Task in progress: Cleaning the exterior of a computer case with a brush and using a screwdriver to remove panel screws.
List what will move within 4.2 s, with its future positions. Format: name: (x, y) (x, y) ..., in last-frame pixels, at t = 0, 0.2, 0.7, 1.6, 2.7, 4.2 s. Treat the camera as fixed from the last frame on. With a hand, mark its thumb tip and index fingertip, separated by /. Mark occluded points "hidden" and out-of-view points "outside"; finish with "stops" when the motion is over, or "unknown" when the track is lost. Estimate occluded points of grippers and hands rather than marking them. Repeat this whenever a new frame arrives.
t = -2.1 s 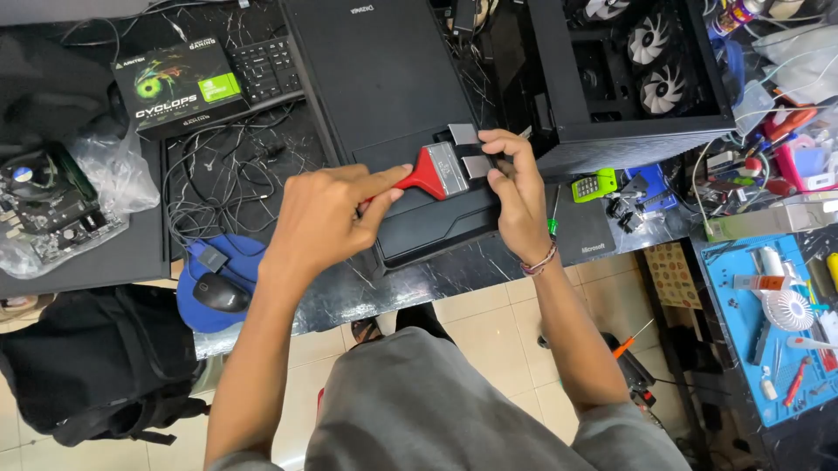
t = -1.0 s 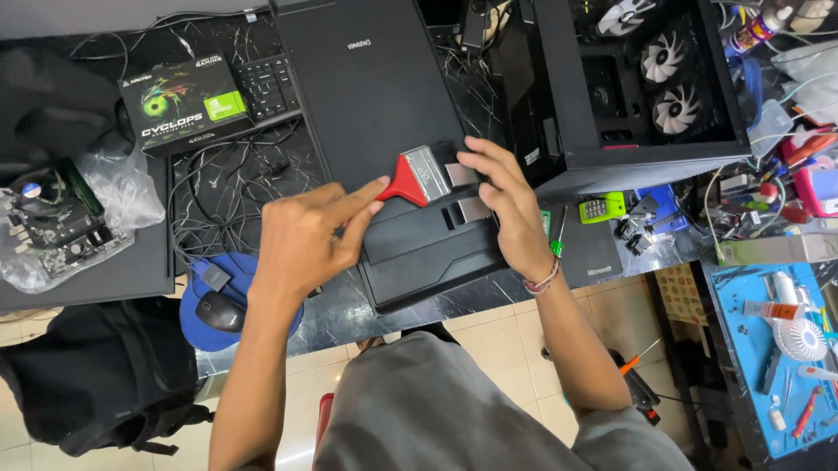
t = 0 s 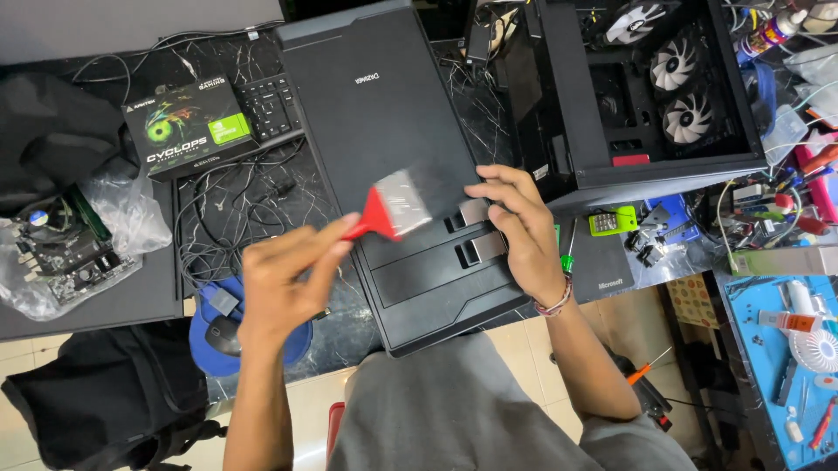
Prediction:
red-handled paintbrush: (373, 217) (366, 234) (432, 261) (426, 274) (437, 264) (405, 269)
left hand: (346, 245)/(359, 225) (335, 259)/(348, 245) (398, 283)/(414, 274) (396, 294)/(413, 284) (406, 284)/(428, 270) (357, 306)/(359, 302)
right hand: (495, 204)/(468, 190) (498, 204)/(469, 193) (503, 207)/(473, 195) (501, 227)/(471, 199) stops

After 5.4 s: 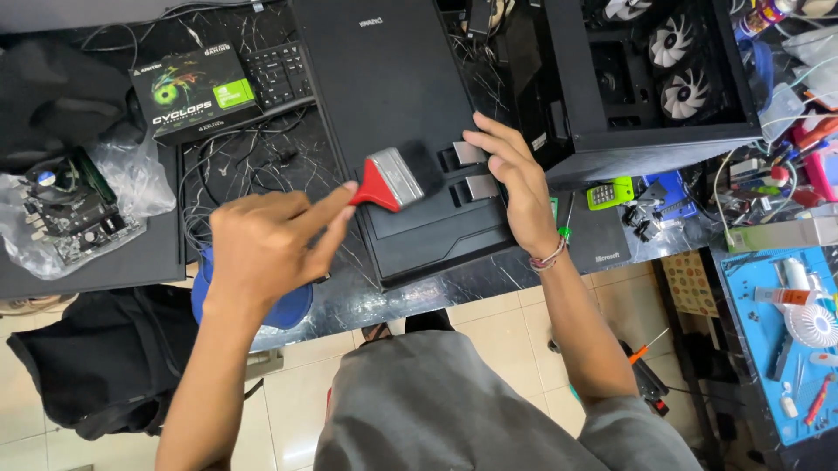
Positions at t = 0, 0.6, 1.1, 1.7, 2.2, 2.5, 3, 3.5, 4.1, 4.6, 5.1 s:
red-handled paintbrush: (371, 187) (421, 148) (415, 170) (393, 175) (392, 156) (414, 144) (409, 152) (375, 165) (412, 140) (415, 156) (329, 144)
left hand: (340, 207)/(356, 194) (387, 163)/(395, 170) (386, 179)/(387, 174) (364, 189)/(383, 178) (366, 170)/(383, 163) (384, 161)/(402, 154) (380, 164)/(397, 158) (353, 180)/(359, 179) (377, 157)/(378, 171) (387, 161)/(401, 150) (315, 177)/(307, 161)

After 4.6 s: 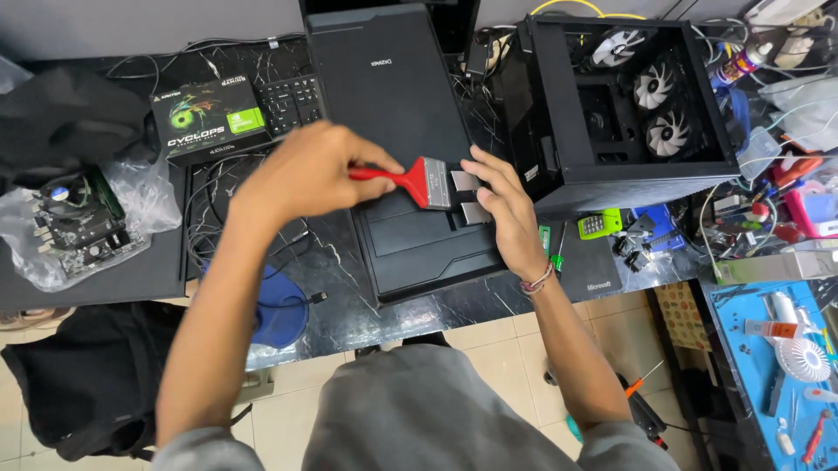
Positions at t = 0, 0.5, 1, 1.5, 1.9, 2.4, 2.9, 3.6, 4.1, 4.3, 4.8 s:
red-handled paintbrush: (412, 181) (334, 168) (393, 198) (398, 194) (375, 204) (418, 227) (388, 216) (410, 218) (378, 213) (399, 220) (375, 216)
left hand: (387, 185)/(400, 175) (320, 197)/(313, 182) (372, 211)/(367, 212) (377, 206)/(382, 198) (352, 217)/(357, 214) (392, 230)/(398, 233) (365, 228)/(371, 225) (383, 233)/(386, 229) (355, 232)/(356, 226) (378, 239)/(380, 234) (351, 237)/(353, 230)
right hand: (484, 187)/(461, 161) (482, 191)/(458, 168) (464, 188)/(456, 165) (464, 188)/(458, 165) (468, 200)/(459, 169) (479, 225)/(464, 195) (481, 213)/(467, 202) stops

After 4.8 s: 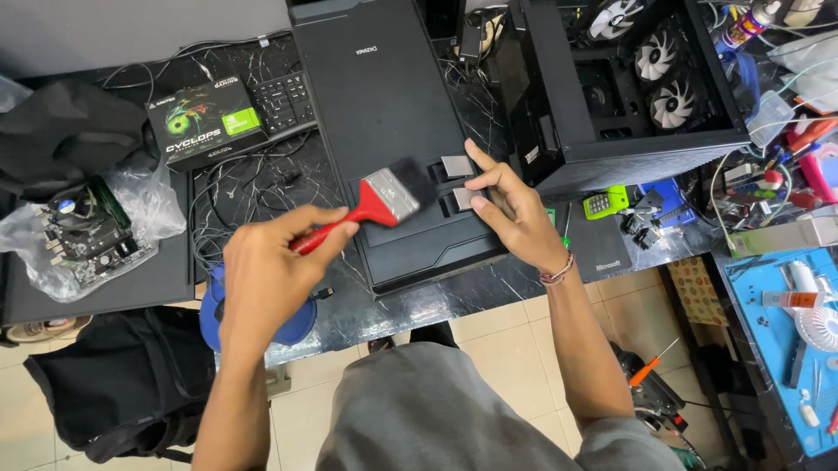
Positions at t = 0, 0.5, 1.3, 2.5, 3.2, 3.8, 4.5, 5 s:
red-handled paintbrush: (367, 207) (422, 196) (381, 179) (352, 203) (368, 205) (398, 204) (374, 210) (366, 169)
left hand: (345, 229)/(345, 222) (397, 221)/(411, 222) (367, 205)/(366, 209) (332, 228)/(334, 213) (347, 226)/(350, 214) (371, 219)/(381, 207) (350, 234)/(357, 220) (350, 194)/(353, 185)
right hand: (476, 200)/(467, 191) (476, 201)/(467, 191) (469, 204)/(463, 190) (450, 173)/(435, 162) (462, 204)/(449, 190) (459, 209)/(449, 191) (455, 211)/(450, 208) (471, 233)/(467, 216)

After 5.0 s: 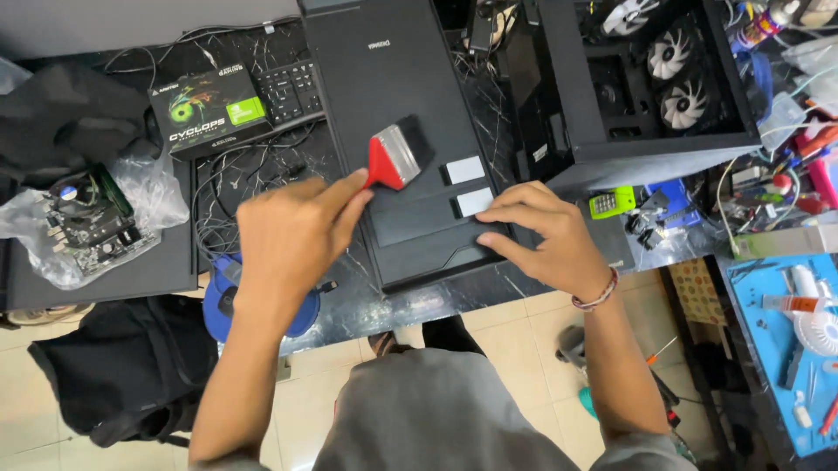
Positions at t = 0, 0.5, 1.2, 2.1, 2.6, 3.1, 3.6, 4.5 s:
red-handled paintbrush: (377, 169) (402, 189) (471, 268) (395, 312) (435, 299) (585, 236) (584, 232) (528, 56)
left hand: (360, 195)/(363, 185) (379, 194)/(371, 194) (479, 319)/(459, 246) (321, 249)/(324, 251) (342, 245)/(358, 243) (378, 254)/(408, 249) (433, 227)/(446, 179) (435, 49)/(429, 17)
right hand: (482, 236)/(478, 219) (487, 254)/(481, 234) (459, 262)/(465, 262) (392, 323)/(385, 318) (444, 308)/(425, 301) (585, 240)/(580, 231) (589, 235)/(580, 235) (546, 47)/(537, 70)

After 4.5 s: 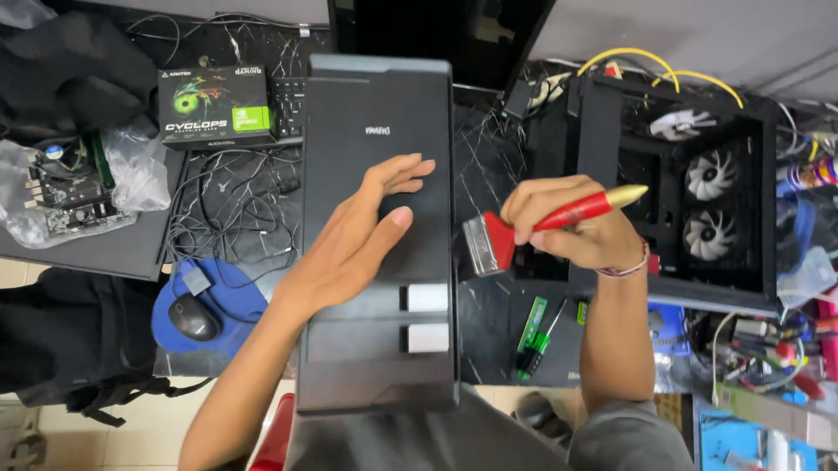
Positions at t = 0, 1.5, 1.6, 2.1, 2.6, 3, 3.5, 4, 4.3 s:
red-handled paintbrush: (513, 233) (357, 17) (299, 17) (236, 75) (217, 25) (284, 190) (218, 164) (220, 196) (253, 35)
left hand: (404, 211)/(417, 159) (237, 120)/(234, 76) (234, 120)/(231, 77) (176, 152)/(169, 113) (189, 195)/(199, 141) (198, 229)/(213, 169) (184, 280)/(197, 212) (171, 212)/(196, 159) (201, 202)/(226, 154)
right hand: (531, 239)/(522, 245) (360, 1)/(356, 16) (296, 2)/(299, 24) (209, 66)/(246, 97) (186, 19)/(210, 35) (265, 190)/(280, 214) (197, 164)/(226, 177) (194, 200)/(243, 196) (239, 36)/(266, 24)

